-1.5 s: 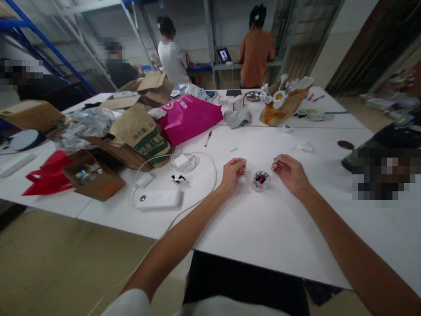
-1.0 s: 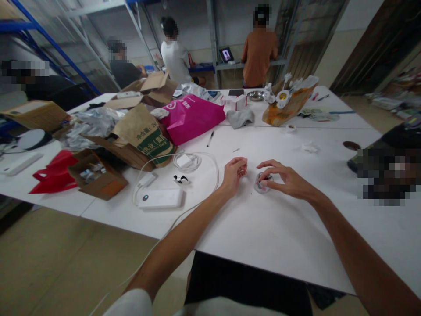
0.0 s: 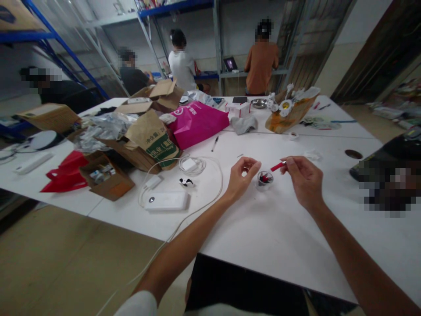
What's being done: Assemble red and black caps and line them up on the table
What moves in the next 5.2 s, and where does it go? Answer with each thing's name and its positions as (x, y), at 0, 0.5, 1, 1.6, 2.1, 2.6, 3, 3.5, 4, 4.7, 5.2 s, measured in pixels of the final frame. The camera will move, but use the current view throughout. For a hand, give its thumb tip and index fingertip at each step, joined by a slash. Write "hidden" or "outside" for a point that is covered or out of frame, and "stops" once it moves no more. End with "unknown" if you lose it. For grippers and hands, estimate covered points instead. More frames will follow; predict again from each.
red cap: (277, 167) (269, 190) (266, 195) (262, 193) (261, 192) (260, 193) (261, 191) (247, 172) (249, 173) (246, 194) (243, 195)
small metal piece: (285, 162) (279, 179) (274, 193) hidden hidden hidden (266, 191) (282, 181) (283, 189) (289, 204) (290, 206)
left hand: (261, 164)/(258, 166) (266, 196)/(265, 192) (262, 199)/(254, 204) (265, 200)/(256, 194) (260, 195)/(260, 195) (262, 196)/(259, 196) (260, 192)/(260, 195) (248, 170)/(249, 168) (255, 177)/(251, 168) (246, 203)/(248, 196) (247, 206)/(247, 195)
right hand: (287, 161)/(282, 162) (276, 187)/(274, 192) (273, 188)/(277, 205) (269, 193)/(269, 195) (267, 195)/(265, 193) (266, 194)/(265, 193) (268, 193)/(267, 192) (283, 183)/(284, 181) (284, 190)/(285, 189) (288, 203)/(290, 203) (289, 205)/(291, 204)

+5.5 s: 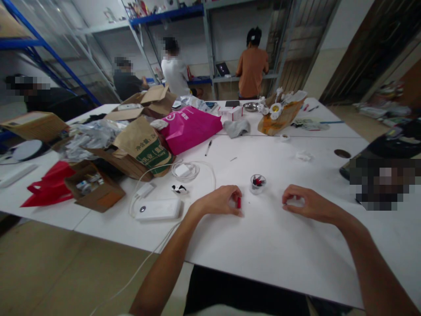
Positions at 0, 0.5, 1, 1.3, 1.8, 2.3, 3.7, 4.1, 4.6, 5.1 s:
red cap: (239, 203) (251, 207) (244, 201) (238, 199) (229, 184) (221, 175) (230, 185) (231, 185) (232, 186) (232, 192)
left hand: (244, 220)/(241, 201) (255, 222)/(251, 204) (245, 214)/(246, 198) (239, 214)/(242, 194) (234, 194)/(232, 181) (224, 185)/(223, 172) (232, 196)/(232, 184) (234, 195)/(234, 184) (234, 197)/(235, 186) (233, 202)/(235, 191)
right hand: (283, 206)/(285, 206) (282, 205)/(285, 205) (283, 204)/(284, 204) (284, 204)/(284, 204) (280, 192)/(280, 187) (233, 205)/(235, 189) (295, 157)/(297, 158) (297, 168)/(299, 166) (311, 161)/(309, 167) (298, 167)/(300, 170)

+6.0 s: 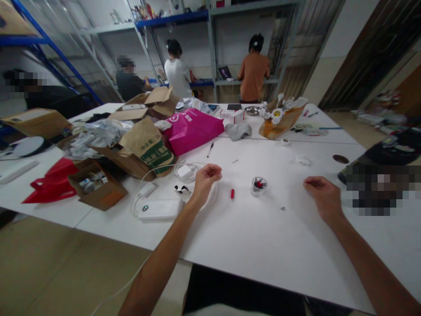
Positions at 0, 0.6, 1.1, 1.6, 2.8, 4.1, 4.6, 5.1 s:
black cap: hidden hidden hidden (256, 181) hidden (260, 190) stops
left hand: (223, 177)/(220, 171) (223, 172)/(218, 169) (236, 176)/(232, 178) (259, 177)/(259, 179) (267, 210)/(256, 203) (261, 195)/(261, 191) (261, 194)/(259, 191) (258, 190)/(258, 195)
right hand: (303, 183)/(306, 180) (303, 180)/(308, 180) (305, 178)/(307, 177) (302, 178)/(302, 178) (256, 197)/(258, 206) (268, 187)/(267, 196) (268, 188)/(269, 200) (265, 191)/(266, 192)

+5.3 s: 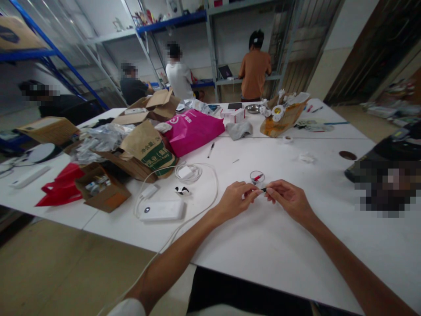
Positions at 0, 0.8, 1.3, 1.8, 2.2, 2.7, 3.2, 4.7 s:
black cap: (262, 190) (259, 192) (253, 195) (249, 200) (245, 200) (243, 198) (236, 194) (240, 198)
small metal piece: hidden (266, 191) (271, 185) (288, 196) (289, 207) (288, 208) (287, 208) (285, 209)
left hand: (261, 193)/(258, 195) (262, 197)/(261, 193) (257, 197)/(261, 191) (255, 209)/(253, 198) (251, 220)/(247, 199) (245, 212)/(245, 195) (241, 208)/(238, 192) (247, 209)/(242, 194)
right hand: (267, 191)/(267, 190) (265, 192)/(265, 191) (272, 187)/(274, 185) (289, 200)/(290, 201) (289, 208)/(291, 209) (287, 209)/(289, 208) (285, 210)/(287, 208) (284, 209)/(286, 203)

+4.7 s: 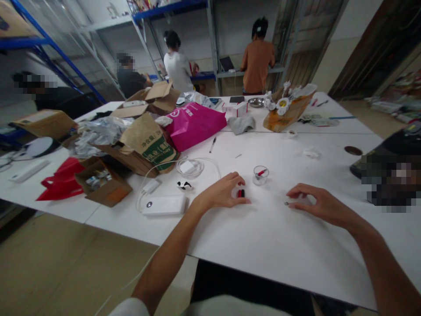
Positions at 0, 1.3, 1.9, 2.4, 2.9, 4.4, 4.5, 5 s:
red cap: (261, 173) (260, 173) (263, 171) (262, 171) (259, 180) (252, 183) stops
small metal piece: hidden hidden hidden (269, 169) (268, 179) hidden hidden hidden
left hand: (250, 204)/(245, 189) (228, 165)/(227, 166) (226, 163)/(224, 166) (241, 170)/(239, 170) (253, 182)/(252, 180) (256, 191)/(254, 182) (255, 189)/(253, 186) (256, 190)/(255, 182)
right hand: (289, 204)/(290, 199) (265, 171)/(269, 169) (266, 168)/(267, 169) (272, 170)/(274, 172) (270, 179)/(270, 182) (260, 187)/(260, 189) stops

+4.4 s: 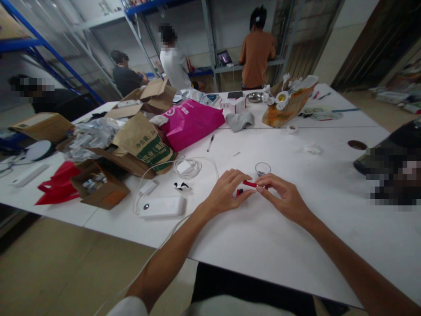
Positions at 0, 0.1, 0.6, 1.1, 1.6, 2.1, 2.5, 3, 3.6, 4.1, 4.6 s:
red cap: (250, 183) (250, 185) (250, 186) (250, 185) (249, 185) (252, 183) (255, 192) (255, 198) (249, 196) (246, 194) (245, 194)
small metal piece: hidden hidden hidden hidden (256, 185) (272, 176) (294, 185) (295, 202) stops
left hand: (254, 192)/(251, 182) (253, 190)/(251, 186) (254, 191)/(253, 182) (254, 190)/(253, 185) (251, 189)/(252, 187) (249, 188)/(255, 185) (262, 208)/(262, 190) (264, 215)/(259, 194) (258, 213)/(252, 195) (254, 209)/(248, 192) (251, 209)/(247, 191)
right hand: (258, 188)/(257, 190) (259, 188)/(257, 190) (259, 187)/(258, 188) (258, 187)/(257, 188) (258, 186)/(256, 185) (271, 177)/(272, 173) (294, 187)/(294, 186) (298, 204)/(296, 205) (294, 204)/(294, 204) stops

